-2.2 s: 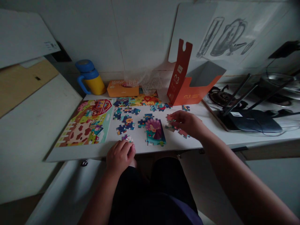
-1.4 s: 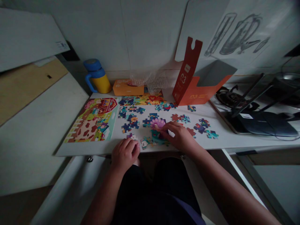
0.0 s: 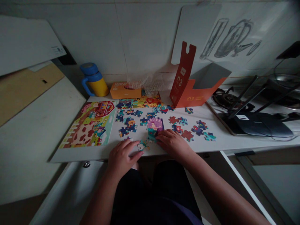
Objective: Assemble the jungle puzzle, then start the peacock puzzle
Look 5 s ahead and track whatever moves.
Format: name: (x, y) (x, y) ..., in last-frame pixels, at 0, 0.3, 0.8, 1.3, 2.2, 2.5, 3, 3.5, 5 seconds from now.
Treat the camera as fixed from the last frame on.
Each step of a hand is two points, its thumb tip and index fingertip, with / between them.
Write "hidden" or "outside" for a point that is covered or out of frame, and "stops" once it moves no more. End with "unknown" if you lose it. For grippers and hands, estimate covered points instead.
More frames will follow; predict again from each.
teal puzzle piece with dark blue leaf pattern: (158, 108) (158, 108) hidden hidden (171, 119) (174, 128) (170, 133) stops
right hand: (158, 142)/(156, 140) (161, 117)/(163, 118) (153, 110)/(158, 107) unknown

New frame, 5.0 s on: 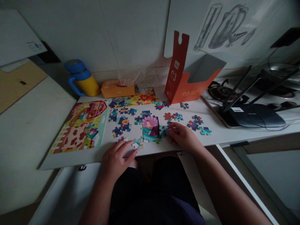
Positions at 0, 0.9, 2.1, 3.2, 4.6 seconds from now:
teal puzzle piece with dark blue leaf pattern: (164, 130) (163, 130) (164, 130) (164, 130) (167, 138)

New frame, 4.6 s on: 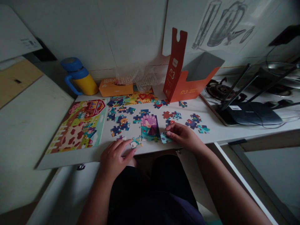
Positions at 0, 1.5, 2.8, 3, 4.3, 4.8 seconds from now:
teal puzzle piece with dark blue leaf pattern: (165, 137) (163, 133) (170, 125) (171, 127) (172, 139) (206, 125)
right hand: (166, 134)/(166, 132) (169, 137)/(170, 136) (173, 128)/(174, 126) (174, 127)/(174, 128) (172, 134)/(173, 139) (207, 125)/(207, 127)

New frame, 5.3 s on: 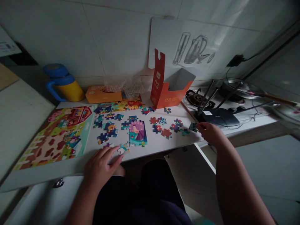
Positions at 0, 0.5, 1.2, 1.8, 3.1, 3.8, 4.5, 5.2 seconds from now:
teal puzzle piece with dark blue leaf pattern: (193, 127) (189, 126) stops
turquoise puzzle piece: (185, 132) (185, 132) (184, 134) (143, 118) (139, 136) (123, 144) stops
white and teal puzzle piece: (123, 149) (123, 149) (123, 149) (123, 149) (123, 150) (122, 153) (121, 154) (121, 158)
right hand: (196, 126)/(196, 128) (189, 128)/(190, 124) (184, 138)/(188, 134) (145, 118)/(146, 117) (143, 138)/(142, 131) (122, 140)/(118, 139) (127, 129)/(128, 131) (130, 165)/(122, 162)

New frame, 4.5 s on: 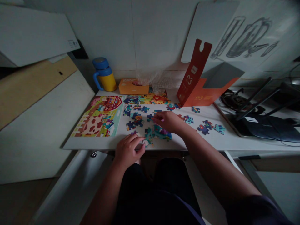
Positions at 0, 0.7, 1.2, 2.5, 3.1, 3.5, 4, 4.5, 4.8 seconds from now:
turquoise puzzle piece: (149, 133) (149, 133) (149, 133) (150, 124) stops
white and teal puzzle piece: (146, 142) (151, 142) (172, 124) (172, 123) (171, 123) (170, 127) (169, 126) (167, 128) (165, 127)
left hand: (143, 144)/(145, 140) (143, 144)/(146, 140) (147, 140)/(149, 128) (150, 129)/(154, 123) (150, 128)/(154, 126) (150, 127)/(154, 125) unknown
right hand: (154, 121)/(154, 122) (155, 154)/(148, 149) (173, 126)/(172, 128) (169, 128)/(169, 130) (169, 128)/(169, 129) (172, 131)/(168, 131) (173, 131)/(168, 131) (171, 132)/(167, 131) (168, 133)/(165, 132)

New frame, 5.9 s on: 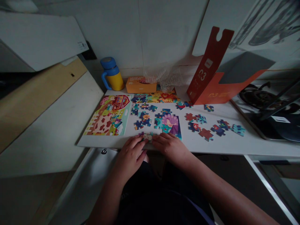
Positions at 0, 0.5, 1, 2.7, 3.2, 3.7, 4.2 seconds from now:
green and teal puzzle piece: hidden hidden hidden (111, 117) (110, 110) (169, 151) (176, 145)
left hand: (144, 150)/(149, 141) (144, 150)/(149, 141) (148, 149)/(150, 141) (114, 121)/(114, 118) (114, 115)/(109, 115) (170, 151)/(165, 149) (180, 147)/(172, 142)
right hand: (157, 147)/(153, 145) (171, 140)/(166, 137) (175, 136)/(172, 134) (175, 135)/(173, 135) (176, 135)/(173, 135) (183, 143)/(180, 141) (184, 159)/(182, 149)

